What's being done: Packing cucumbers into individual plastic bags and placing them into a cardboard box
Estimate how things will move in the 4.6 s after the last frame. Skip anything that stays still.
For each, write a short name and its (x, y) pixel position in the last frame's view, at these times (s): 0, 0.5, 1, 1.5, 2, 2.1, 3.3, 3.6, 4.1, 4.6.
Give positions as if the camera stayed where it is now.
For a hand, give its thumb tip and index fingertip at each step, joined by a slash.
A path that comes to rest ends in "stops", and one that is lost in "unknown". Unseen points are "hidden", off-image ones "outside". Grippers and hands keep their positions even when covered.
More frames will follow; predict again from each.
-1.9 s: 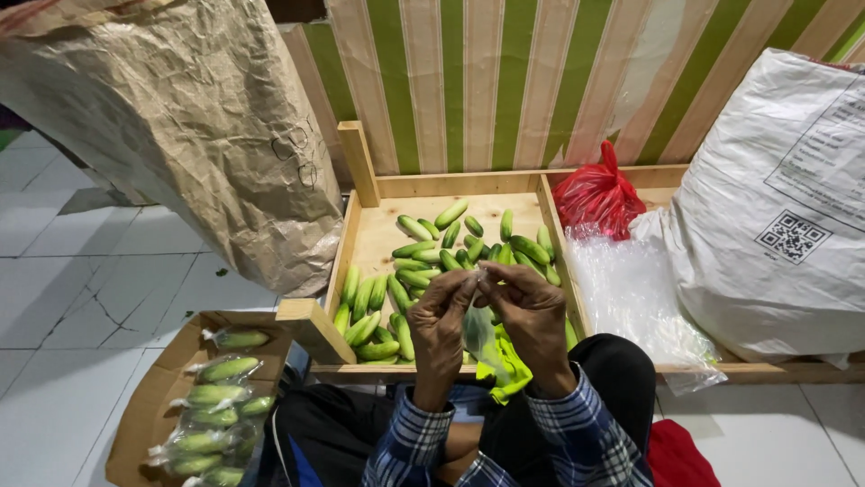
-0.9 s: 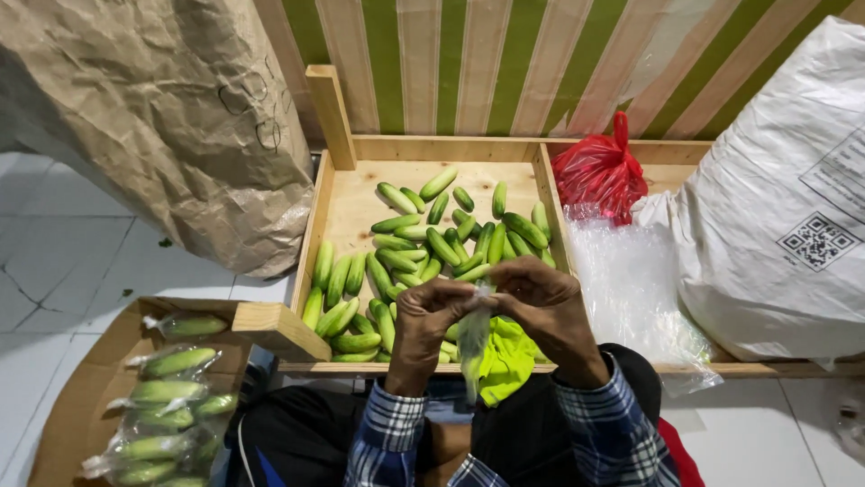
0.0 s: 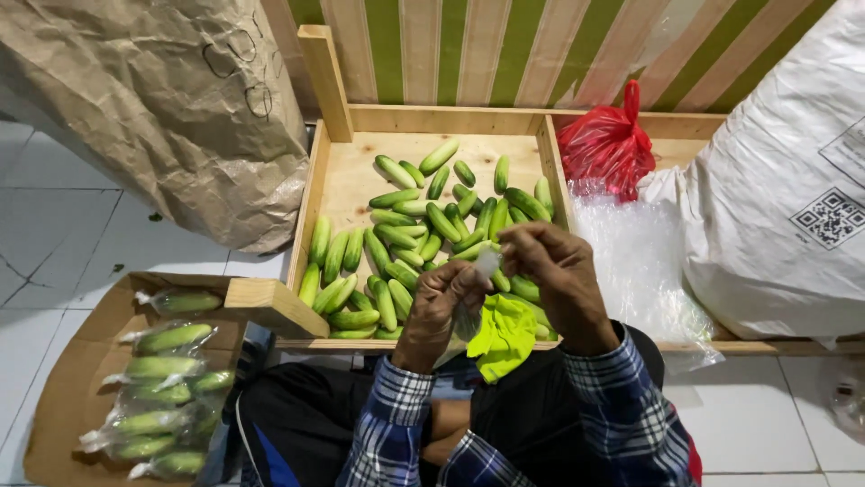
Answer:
cucumber in clear plastic bag: (469, 308) (470, 323) (467, 323) (477, 326) (472, 321) (466, 320) (444, 274) (433, 254) (451, 271) (451, 275)
left hand: (474, 270)/(486, 287) (472, 269)/(480, 291) (471, 270)/(478, 286) (484, 273)/(496, 282) (481, 271)/(486, 281) (484, 268)/(489, 282) (466, 266)/(473, 263) (449, 290)/(449, 291) (440, 272)/(450, 251) (451, 267)/(448, 257)
right hand: (517, 236)/(500, 232) (502, 253)/(499, 247) (503, 245)/(483, 239) (494, 261)/(484, 252) (482, 272)/(478, 259) (482, 270)/(479, 258) (482, 289)/(478, 282) (459, 307)/(458, 299) (455, 266)/(450, 263) (470, 268)/(459, 255)

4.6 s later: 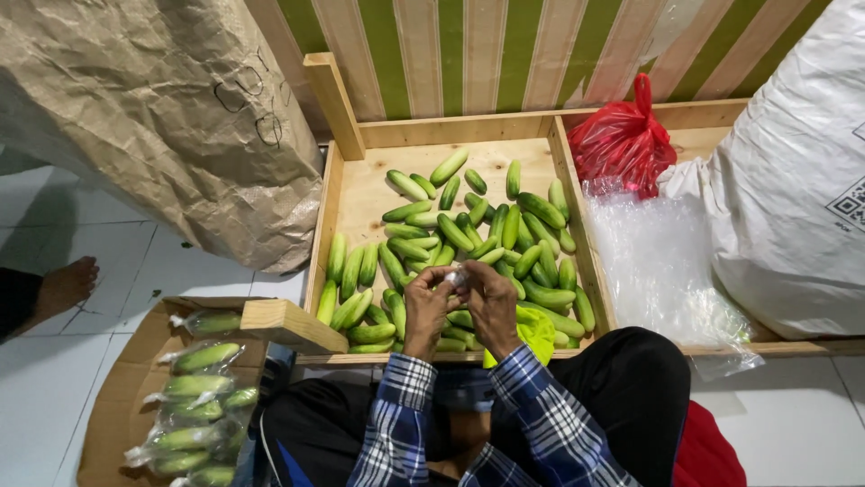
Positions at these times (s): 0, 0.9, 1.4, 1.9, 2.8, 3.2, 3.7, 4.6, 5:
cucumber in clear plastic bag: (457, 287) (449, 302) (457, 305) (458, 302) (467, 293) (467, 304) (471, 297) (467, 305) (466, 307)
left hand: (457, 278)/(455, 269) (439, 283)/(440, 275) (449, 286)/(448, 283) (448, 282)/(443, 279) (453, 274)/(457, 265) (461, 285)/(461, 275) (457, 284)/(467, 269) (447, 279)/(450, 281) (440, 278)/(443, 281)
right hand: (475, 278)/(462, 267) (457, 288)/(446, 281) (450, 278)/(457, 274) (449, 289)/(444, 272) (467, 276)/(466, 268) (467, 287)/(463, 285) (473, 277)/(466, 272) (457, 289)/(467, 259) (459, 286)/(466, 260)

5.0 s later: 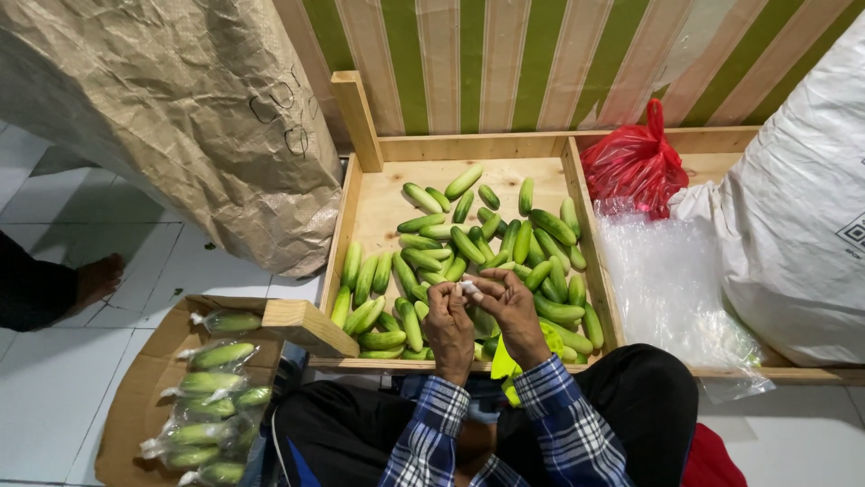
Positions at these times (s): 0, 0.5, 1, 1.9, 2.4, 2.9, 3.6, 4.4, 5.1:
cucumber in clear plastic bag: (478, 315) (482, 315) (476, 293) (429, 284) (287, 369) (213, 382) (252, 375) (248, 366) (254, 363)
left hand: (454, 286)/(457, 289) (464, 284)/(465, 277) (465, 273)/(468, 273) (393, 261)/(401, 261) (195, 351)/(205, 346) (146, 381)/(148, 379) (212, 374)/(216, 369) (257, 371)/(261, 359) (259, 372)/(260, 364)
right hand: (472, 293)/(480, 269) (473, 296)/(480, 269) (461, 307)/(462, 266) (433, 309)/(432, 275) (319, 378)/(313, 345) (228, 393)/(233, 361) (267, 380)/(262, 361) (269, 369)/(267, 363) (274, 376)/(268, 362)

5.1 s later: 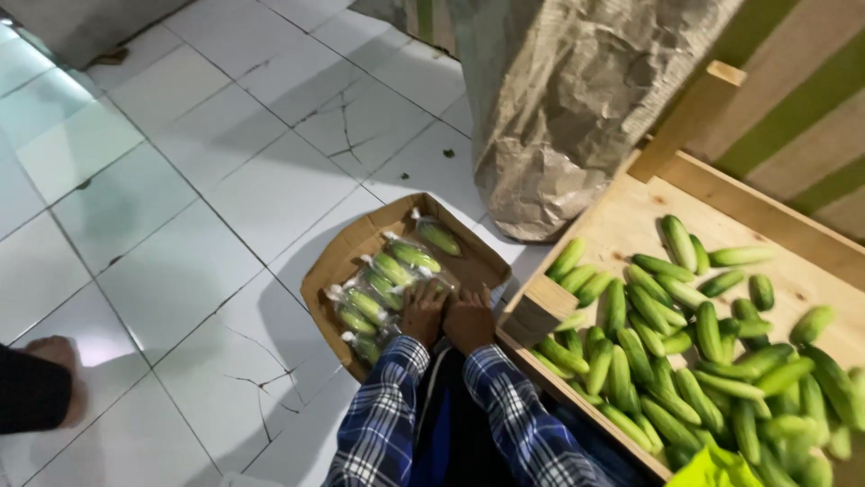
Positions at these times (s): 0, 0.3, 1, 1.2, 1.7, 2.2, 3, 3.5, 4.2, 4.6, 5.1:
cucumber in clear plastic bag: (441, 288) (444, 292) (453, 302) stops
neon yellow-green cloth: (714, 469) (714, 469) (714, 469) (714, 469) (714, 469) (714, 469) outside outside outside outside outside
green cucumber: hidden hidden hidden hidden hidden hidden (734, 385) (737, 395) (764, 440) (781, 454) (774, 461)
left hand: (442, 299)/(446, 293) (440, 309)/(453, 292) (632, 400)/(637, 395) (678, 407)/(686, 394) (674, 398)/(701, 396) (661, 403)/(686, 393) (716, 381)/(718, 353) (736, 387)/(742, 366) (745, 430)/(752, 410) (764, 431)/(794, 420) (771, 433)/(789, 418)
right hand: (450, 311)/(449, 294) (450, 313)/(452, 299) (605, 397)/(604, 375) (695, 412)/(707, 383) (687, 408)/(690, 391) (684, 407)/(681, 398) (712, 486)/(718, 468) (757, 479)/(773, 466) outside/(823, 480) outside outside

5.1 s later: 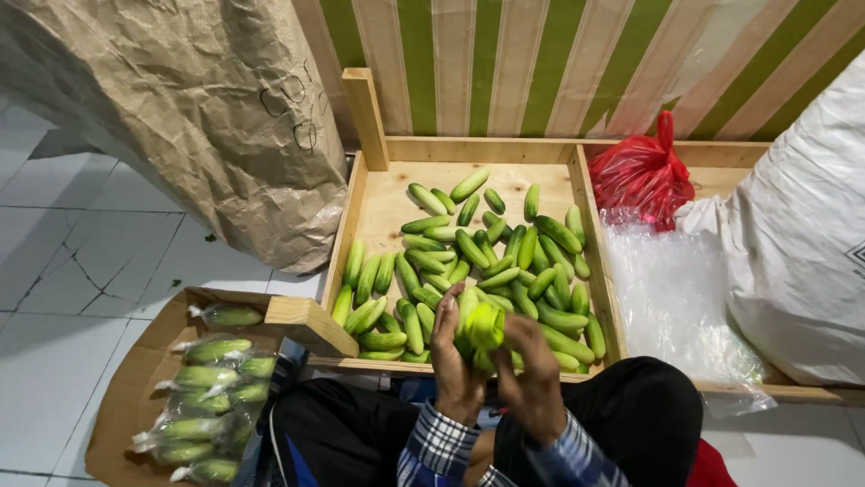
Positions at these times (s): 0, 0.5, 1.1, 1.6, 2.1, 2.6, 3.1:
neon yellow-green cloth: (485, 329) (506, 295) (505, 298) (507, 314) (504, 322) (506, 322) (512, 315)
green cucumber: (466, 319) (479, 341) (484, 343) (482, 344) (481, 339) (481, 338) (489, 336)
left hand: (451, 303)/(461, 285) (469, 316)/(477, 299) (476, 316)/(484, 307) (470, 314)/(478, 300) (469, 318)/(475, 302) (474, 313)/(488, 305) (484, 310)/(491, 303)
right hand: (498, 343)/(495, 325) (515, 307)/(515, 285) (521, 312)/(523, 290) (521, 325)/(524, 296) (515, 335)/(517, 312) (512, 340)/(518, 316) (518, 330)/(526, 307)

